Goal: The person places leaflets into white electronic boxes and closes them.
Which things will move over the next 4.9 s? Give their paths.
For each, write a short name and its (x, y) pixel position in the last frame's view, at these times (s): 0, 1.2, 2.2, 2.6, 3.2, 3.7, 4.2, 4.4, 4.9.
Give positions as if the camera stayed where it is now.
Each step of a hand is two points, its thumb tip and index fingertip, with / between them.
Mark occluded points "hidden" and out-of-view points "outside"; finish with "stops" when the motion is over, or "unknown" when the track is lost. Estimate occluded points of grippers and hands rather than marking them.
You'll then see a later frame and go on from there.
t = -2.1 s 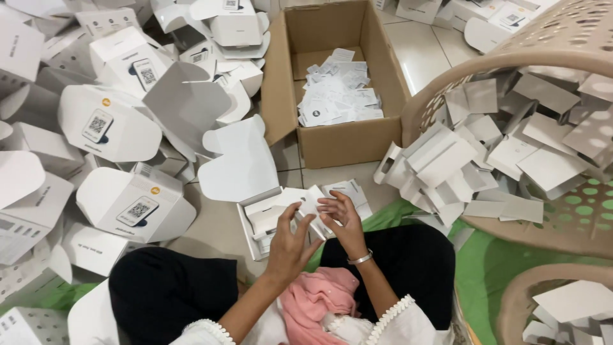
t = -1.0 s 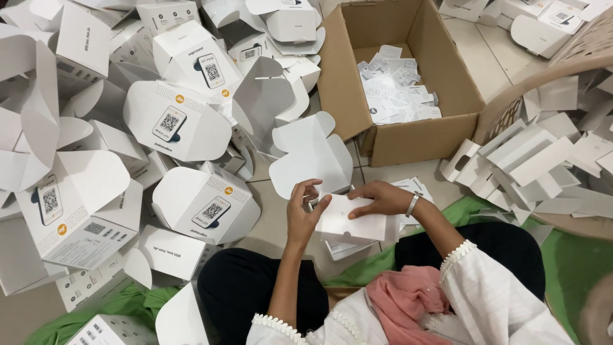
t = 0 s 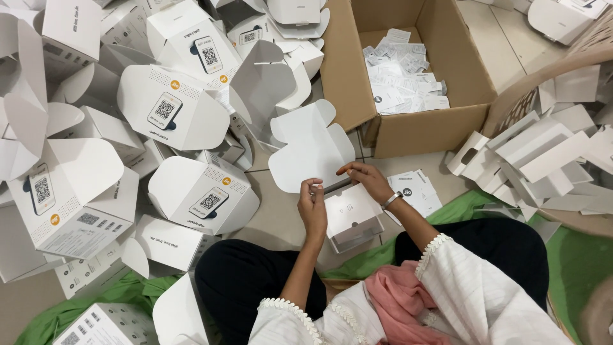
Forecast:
white product box with QR-code lid: (329, 182) (327, 187) (324, 180) (326, 179) (356, 188) (358, 192) (374, 208) stops
white cardboard cover insert: (351, 211) (343, 216) (339, 215) (338, 209) (357, 207) (355, 202) (366, 210) (365, 211) (367, 215)
left hand: (321, 186)/(321, 183) (317, 189)/(318, 184) (323, 191)/(322, 185) (310, 187)/(298, 182) (336, 195)/(334, 187) (330, 186)/(325, 177) (324, 186)/(332, 179) (322, 185)/(333, 178) (332, 189)/(339, 182)
right hand: (348, 172)/(340, 175) (343, 177)/(335, 184) (338, 204)/(335, 193) (342, 233)/(338, 190) (366, 225)/(372, 195) (365, 220)/(372, 192) (381, 213)/(389, 206) (386, 214)/(389, 211) (397, 215)/(393, 220)

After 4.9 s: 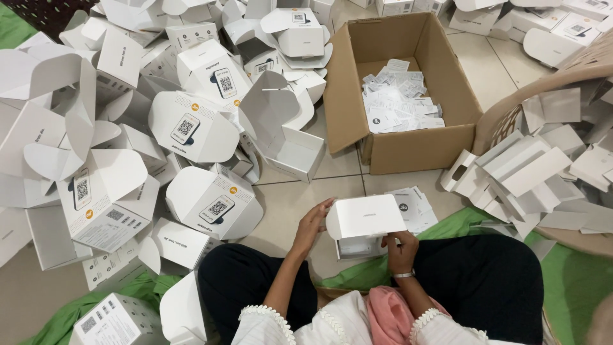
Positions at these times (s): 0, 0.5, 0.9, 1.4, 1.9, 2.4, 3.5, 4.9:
white product box with QR-code lid: (364, 225) (365, 228) (366, 229) (366, 230) (364, 231) (357, 226) (349, 220) hidden
white product box with QR-code lid: (281, 130) (281, 130) (281, 130) (281, 130) (281, 130) (281, 130) (281, 130) (300, 131)
left hand: (323, 205)/(332, 199) (328, 211)/(335, 202) (333, 221)/(334, 201) (332, 216)/(336, 203) (326, 209)/(335, 207) (322, 210)/(316, 203) (330, 214)/(319, 197) (315, 191)/(320, 192)
right hand: (388, 233)/(385, 238) (397, 223)/(392, 221) (411, 222)/(400, 212) (410, 218)/(392, 218) (408, 216)/(388, 220) (389, 201)/(369, 195) (364, 225)/(372, 197) (315, 189)/(312, 169)

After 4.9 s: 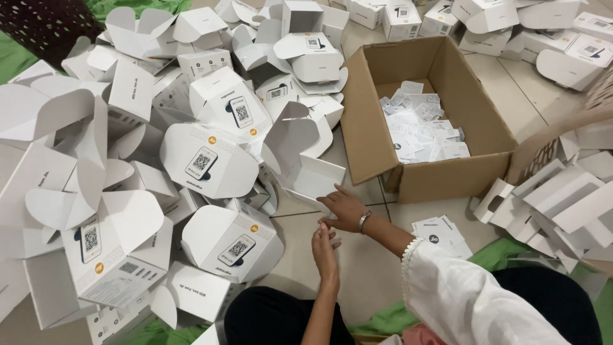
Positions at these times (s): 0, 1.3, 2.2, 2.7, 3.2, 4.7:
white product box with QR-code lid: (305, 163) (329, 238) (324, 235) stops
bunch of white printed leaflets: (441, 239) (441, 239) (408, 236) (410, 228) (404, 227) (440, 233)
left hand: (322, 226)/(326, 224) (374, 260)/(371, 242) (402, 248)/(386, 225) (403, 235)/(390, 220) (384, 234)/(370, 217) (425, 239)/(423, 203)
right hand: (322, 223)/(318, 201) (405, 261)/(402, 249) (408, 250)/(423, 235) (421, 240)/(425, 227) (433, 233)/(437, 221) (435, 234)/(437, 228)

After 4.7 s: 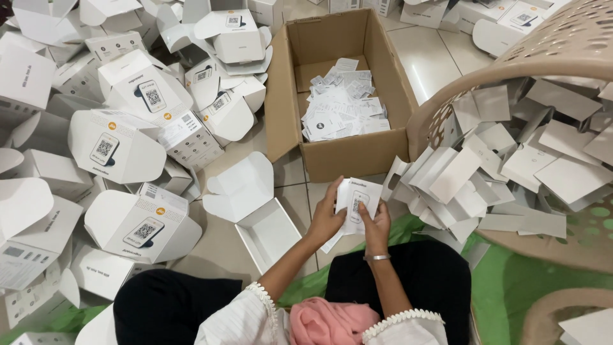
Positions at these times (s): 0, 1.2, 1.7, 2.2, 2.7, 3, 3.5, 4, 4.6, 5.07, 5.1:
bunch of white printed leaflets: (357, 204) (372, 182) (347, 187) (307, 229) (282, 238) (275, 236) (267, 239) stops
small white paper slip: hidden (355, 95) (348, 127) (304, 227) (278, 236) (271, 234) (262, 237) (262, 237) (262, 237) hidden hidden
folded white slotted cardboard insert: (398, 180) (398, 180) (398, 180) (398, 180) (398, 180) (398, 180) (398, 180) (398, 180) (397, 175) (311, 206) (306, 209)
left hand: (345, 211)/(342, 176) (365, 111)/(366, 109) (336, 133)/(338, 129) (291, 233)/(290, 221) (255, 226)/(246, 217) (245, 230)/(231, 223) (258, 236)/(240, 214) (301, 232)/(297, 213) (383, 174)/(378, 162) (296, 202)/(294, 189) (291, 206)/(288, 193)
right hand: (361, 206)/(366, 200) (377, 183)/(377, 177) (354, 185)/(353, 178) (308, 229)/(314, 215) (283, 238)/(294, 221) (276, 237)/(284, 218) (283, 233)/(287, 209) (383, 199)/(390, 189) (406, 194)/(438, 184) (341, 213)/(344, 191) (330, 218)/(329, 196)

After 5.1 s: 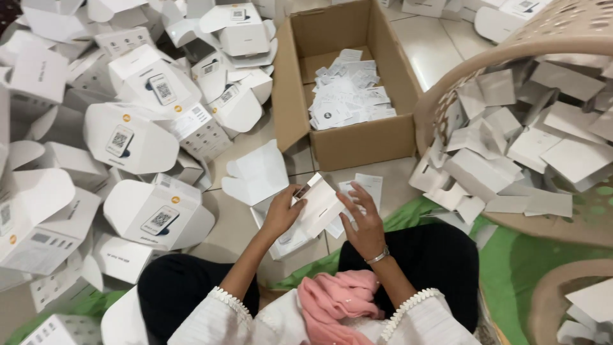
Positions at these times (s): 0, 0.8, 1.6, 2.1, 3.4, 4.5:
folded white slotted cardboard insert: (318, 204) (281, 229) (279, 229) (286, 228) (278, 221) (278, 221)
left hand: (304, 201)/(301, 189) (244, 222)/(238, 217) (261, 223)/(254, 212) (266, 227)/(255, 211) (342, 229)/(352, 217) (494, 158)/(495, 157)
right hand: (344, 212)/(344, 191) (287, 218)/(275, 203) (293, 213)/(271, 207) (294, 220)/(277, 215) (425, 189)/(434, 189) (474, 198)/(478, 199)

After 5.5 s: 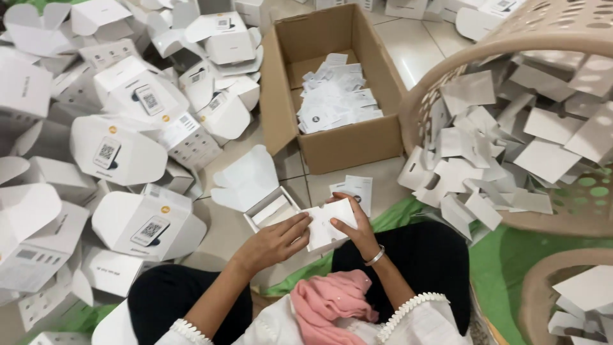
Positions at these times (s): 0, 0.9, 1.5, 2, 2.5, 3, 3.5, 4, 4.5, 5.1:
white product box with QR-code lid: (262, 196) (251, 217) (248, 211) (242, 210) (240, 209) (235, 207) (236, 207) (241, 205) (254, 210) (245, 204)
white cardboard cover insert: (329, 224) (304, 225) (276, 225) (275, 226) (272, 226) (264, 225) (256, 221) (257, 222) (256, 227) (252, 224)
left hand: (295, 239)/(304, 231) (246, 207)/(249, 198) (247, 209)/(253, 206) (245, 216)/(248, 210) (241, 217)/(243, 208) (231, 215)/(236, 205) (232, 216)/(238, 208) (244, 221)/(246, 212) (235, 208)/(233, 209) (236, 213)/(235, 208)
right hand: (334, 218)/(336, 195) (318, 212)/(314, 198) (281, 205)/(276, 195) (285, 207)/(277, 196) (281, 205)/(274, 196) (274, 201)/(268, 194) (268, 201)/(263, 193) (266, 207)/(260, 188) (266, 251)/(270, 200) (266, 235)/(264, 217)

